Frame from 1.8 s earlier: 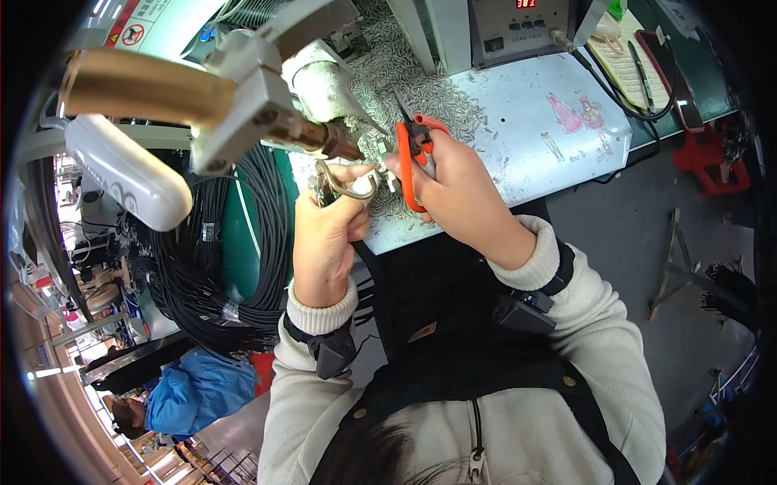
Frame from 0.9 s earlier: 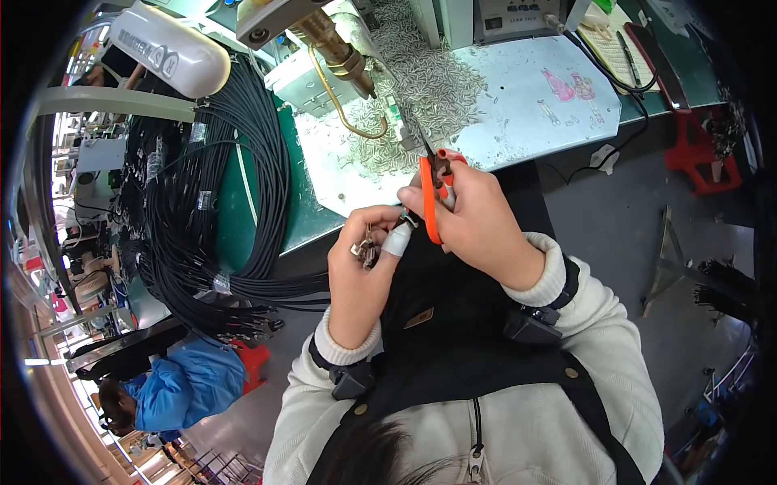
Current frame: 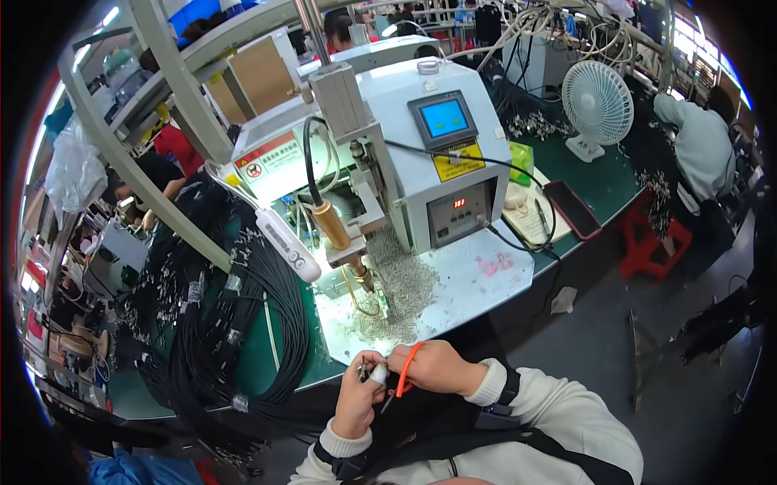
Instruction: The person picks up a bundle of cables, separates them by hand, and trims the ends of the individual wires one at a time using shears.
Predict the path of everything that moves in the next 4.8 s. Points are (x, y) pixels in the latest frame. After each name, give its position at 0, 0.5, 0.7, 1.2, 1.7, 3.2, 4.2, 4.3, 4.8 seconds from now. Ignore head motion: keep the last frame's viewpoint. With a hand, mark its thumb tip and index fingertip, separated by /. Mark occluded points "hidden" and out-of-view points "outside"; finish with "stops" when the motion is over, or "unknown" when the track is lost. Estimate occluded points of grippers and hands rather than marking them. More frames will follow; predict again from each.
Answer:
orange-handled shears: (404, 373) (417, 376) (416, 364) (424, 369) (405, 380) (398, 295) (419, 356) stops
bundle of black cables: (370, 373) (370, 375) (376, 381) (356, 380) (354, 375) (364, 355) (361, 373) stops
left hand: (384, 372)/(380, 362) (391, 374)/(389, 370) (394, 370)/(390, 363) (380, 370)/(375, 363) (378, 362)/(374, 355) (369, 311)/(367, 307) (384, 362)/(375, 352) (382, 361)/(373, 350) (383, 365)/(378, 356)
right hand: (393, 372)/(394, 362) (410, 368)/(404, 364) (402, 362)/(404, 358) (400, 367)/(404, 362) (394, 383)/(407, 379) (388, 300)/(392, 298) (393, 355)/(393, 346) (391, 354)/(390, 350) (393, 355)/(395, 355)

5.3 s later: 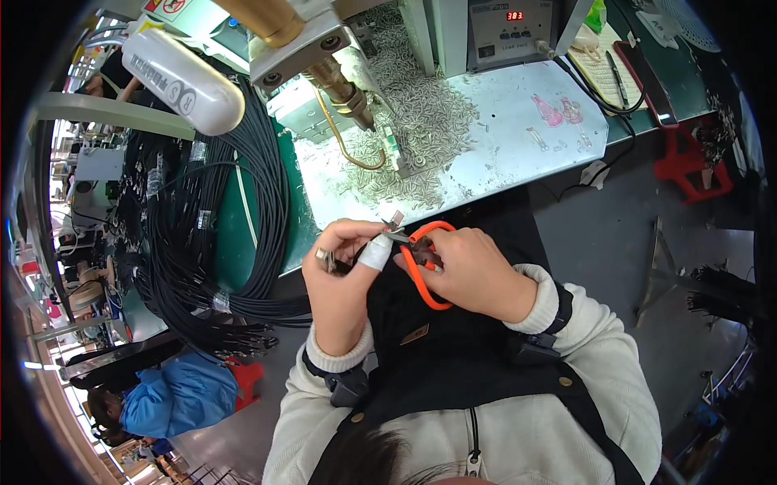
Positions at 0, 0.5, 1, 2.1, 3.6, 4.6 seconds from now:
orange-handled shears: (421, 253) (425, 136) (405, 137) (455, 225) (466, 231) (428, 252)
bundle of black cables: (344, 262) (366, 232) (358, 226) (392, 268) (386, 245) (357, 254)
left hand: (385, 240)/(378, 226) (368, 162)/(368, 154) (364, 165)/(358, 166) (414, 262)/(418, 245) (415, 235)/(407, 215) (392, 237)/(378, 219)
right hand: (406, 264)/(429, 255) (405, 148)/(413, 155) (400, 148)/(400, 143) (422, 244)/(421, 229) (426, 213)/(428, 209) (409, 258)/(431, 253)

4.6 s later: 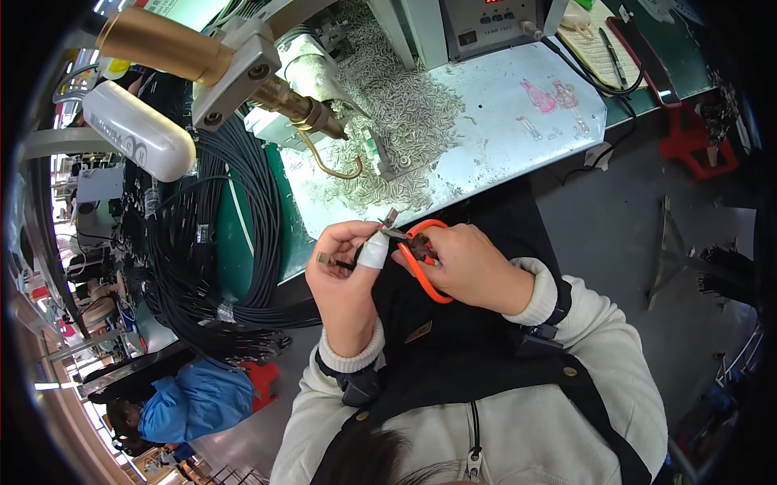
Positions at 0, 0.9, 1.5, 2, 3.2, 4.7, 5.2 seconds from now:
orange-handled shears: (421, 251) (395, 134) (402, 149) (437, 254) (443, 282) (440, 240) (451, 243)
bundle of black cables: (346, 261) (350, 231) (356, 245) (402, 269) (391, 274) (373, 266) (371, 258)
left hand: (380, 240)/(365, 223) (349, 170)/(347, 168) (352, 178)/(348, 171) (419, 259)/(429, 243) (409, 267)/(405, 257) (395, 253)/(389, 241) (388, 256)/(380, 239)
right hand: (402, 259)/(425, 251) (377, 150)/(389, 151) (381, 159)/(392, 155) (419, 266)/(406, 246) (420, 274)/(431, 264) (410, 237)/(413, 231) (406, 252)/(416, 239)

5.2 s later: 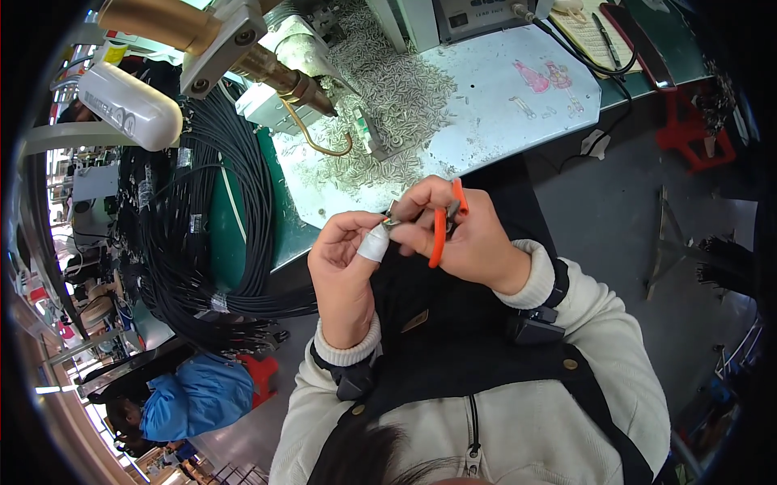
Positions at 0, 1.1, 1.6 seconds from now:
orange-handled shears: (446, 223) (388, 104) (382, 116)
bundle of black cables: (364, 240) (345, 217) (337, 215)
left hand: (381, 238)/(374, 221) (341, 145)/(344, 134) (342, 153)/(339, 148)
right hand: (400, 233)/(410, 220) (365, 121)/(383, 130) (375, 131)/(379, 132)

